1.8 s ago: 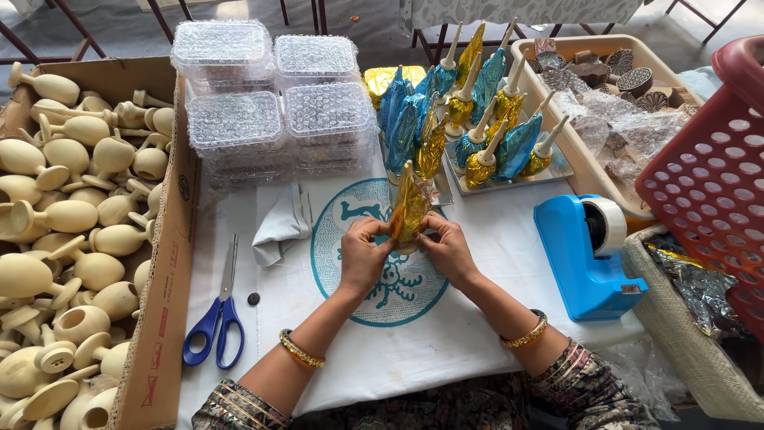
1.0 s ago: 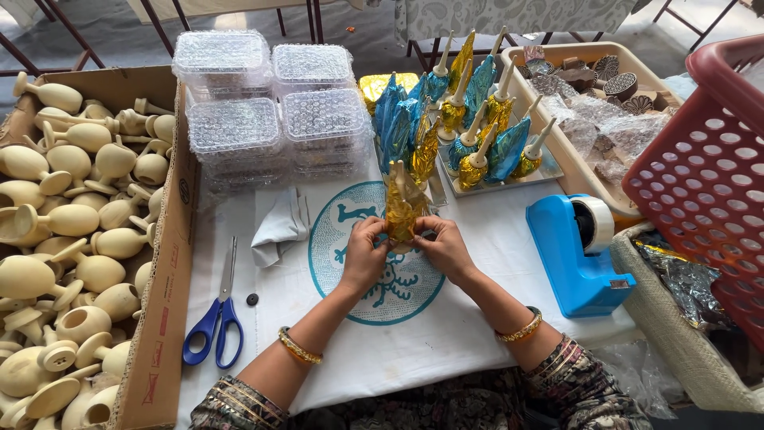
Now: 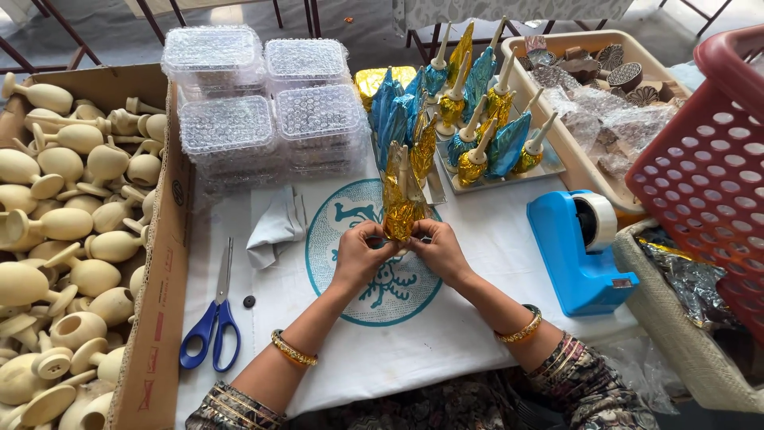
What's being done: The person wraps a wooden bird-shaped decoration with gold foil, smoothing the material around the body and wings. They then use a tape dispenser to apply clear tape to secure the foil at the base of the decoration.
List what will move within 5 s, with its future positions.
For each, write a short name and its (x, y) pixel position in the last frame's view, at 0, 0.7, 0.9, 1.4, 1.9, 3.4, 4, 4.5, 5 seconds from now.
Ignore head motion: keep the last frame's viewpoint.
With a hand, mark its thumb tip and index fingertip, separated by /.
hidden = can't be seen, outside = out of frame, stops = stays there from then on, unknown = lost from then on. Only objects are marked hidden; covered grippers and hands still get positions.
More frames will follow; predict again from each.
gold foil-wrapped wooden bird: (402, 203) (372, 187) (376, 187) (381, 186) (378, 185) (378, 191) (375, 184) (379, 186) (382, 192)
piece of clear tape: hidden hidden hidden (614, 245) (619, 279) (400, 241) (398, 239) hidden hidden
left hand: (401, 243)/(392, 243) (382, 235)/(378, 224) (384, 236)/(380, 227) (383, 237)/(380, 230) (382, 236)/(379, 226) (391, 240)/(396, 229) (388, 233)/(390, 224) (390, 235)/(390, 230) (393, 241)/(396, 232)
right hand: (403, 240)/(399, 236) (473, 242)/(468, 238) (627, 245)/(629, 236) (620, 253)/(641, 224) (625, 277)/(674, 229) (404, 242)/(411, 220) (403, 239)/(419, 190) (398, 234)/(405, 180) (395, 237)/(398, 185)

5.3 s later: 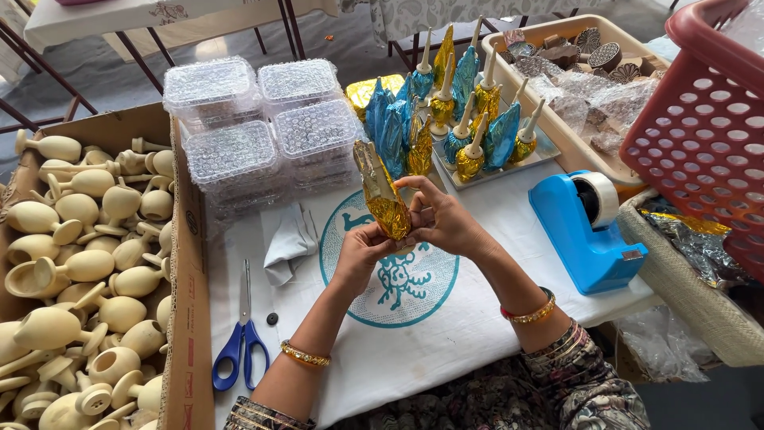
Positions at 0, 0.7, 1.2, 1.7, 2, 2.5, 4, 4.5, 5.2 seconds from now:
gold foil-wrapped wooden bird: (382, 196) (385, 200) (384, 208) (396, 192) (389, 196) (382, 199) (388, 229) (395, 241) (401, 250)
left hand: (400, 240)/(403, 230) (401, 243)/(404, 232) (399, 245)/(402, 236) (404, 247)/(405, 235) (399, 243)/(398, 238) (393, 240)/(390, 233) (413, 242)/(394, 225) (402, 234)/(396, 199) (397, 221)/(402, 217)
right hand: (407, 237)/(395, 184) (414, 238)/(401, 186) (406, 240)/(404, 187) (407, 234)/(411, 186) (408, 235)/(402, 196) (403, 237)/(403, 192) (403, 230)/(397, 219) (400, 232)/(396, 229) (400, 233)/(398, 230)

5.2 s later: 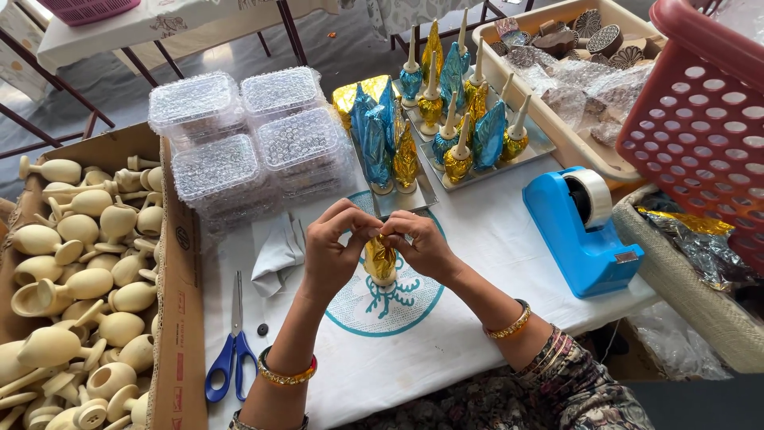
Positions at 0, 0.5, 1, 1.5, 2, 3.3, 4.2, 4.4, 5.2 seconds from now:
left hand: (373, 229)/(378, 224) (385, 259)/(386, 222) (377, 236)/(377, 226) (378, 239)/(375, 223) (375, 237)/(369, 238) (366, 264)/(375, 243) (370, 243)/(366, 242) (366, 238)/(365, 239) (370, 239)/(365, 236)
right hand: (382, 239)/(381, 236) (384, 236)/(386, 230) (382, 231)/(382, 203) (386, 230)/(385, 226) (375, 234)/(372, 224) (392, 247)/(374, 236) (393, 265)/(376, 243) (384, 292)/(367, 241) (378, 279)/(366, 227)

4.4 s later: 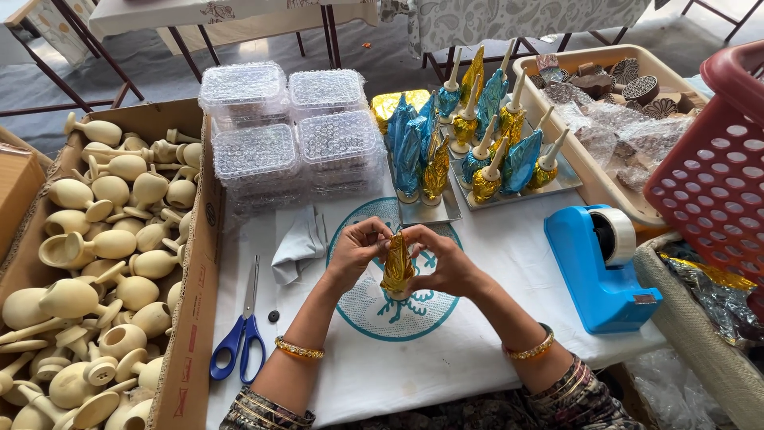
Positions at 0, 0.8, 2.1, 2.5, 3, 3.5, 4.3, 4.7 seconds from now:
gold foil-wrapped wooden bird: (398, 266) (397, 263) (398, 248) (401, 248) (400, 245) (399, 234) (402, 234) (398, 241)
left hand: (392, 241)/(390, 242) (395, 243)/(390, 239) (395, 274)/(402, 241) (398, 275)/(403, 243) (401, 271)/(404, 244) (398, 268)/(400, 235) (400, 270)/(404, 236) (398, 274)/(404, 240)
right hand: (403, 297)/(394, 244) (399, 283)/(397, 229) (413, 244)/(407, 228) (415, 237)/(416, 242) (418, 247)/(412, 242) (406, 261)/(404, 232) (409, 262)/(408, 235) (407, 270)/(410, 245)

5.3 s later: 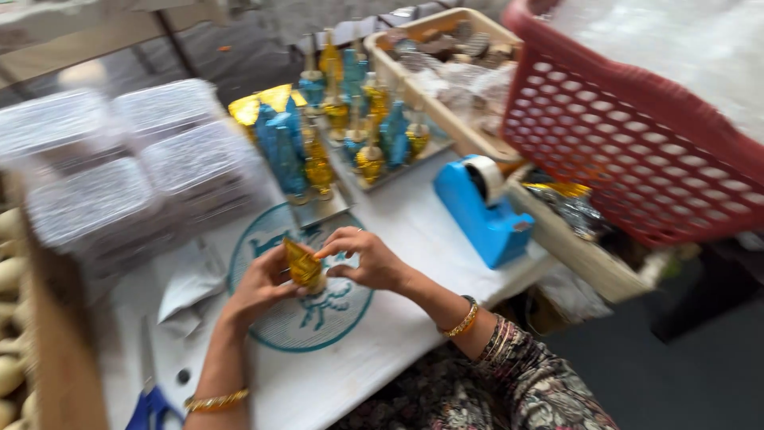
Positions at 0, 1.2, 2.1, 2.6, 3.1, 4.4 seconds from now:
piece of clear tape: hidden (501, 201) (523, 242) (492, 251) (331, 254) (329, 249)
right hand: (328, 277)/(319, 259) (511, 211)/(527, 180) (525, 234)/(552, 195) (494, 247)/(520, 221) (336, 260)/(330, 240) (325, 251)/(318, 218)

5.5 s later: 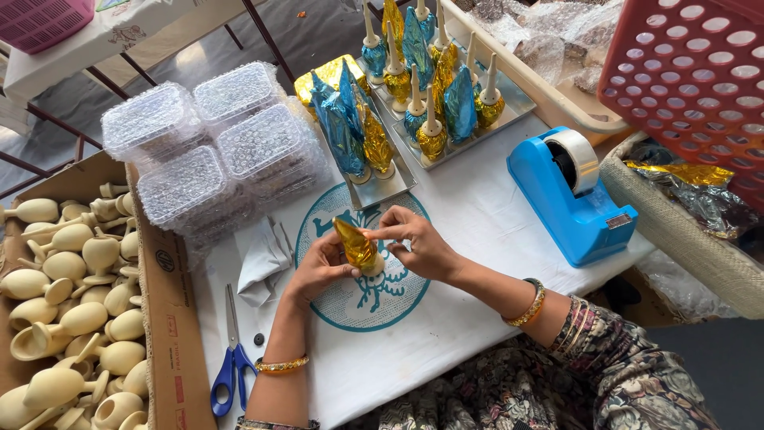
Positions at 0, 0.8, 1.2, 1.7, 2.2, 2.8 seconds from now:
left hand: (360, 273)/(364, 234) (366, 271)/(360, 237) (361, 252)/(348, 224) (345, 217)/(340, 221) (347, 211)/(342, 220) (354, 215)/(348, 210)
right hand: (386, 246)/(364, 236) (367, 275)/(358, 231) (359, 275)/(357, 238) (360, 276)/(359, 240) (360, 274)/(360, 235) (361, 281)/(359, 235)

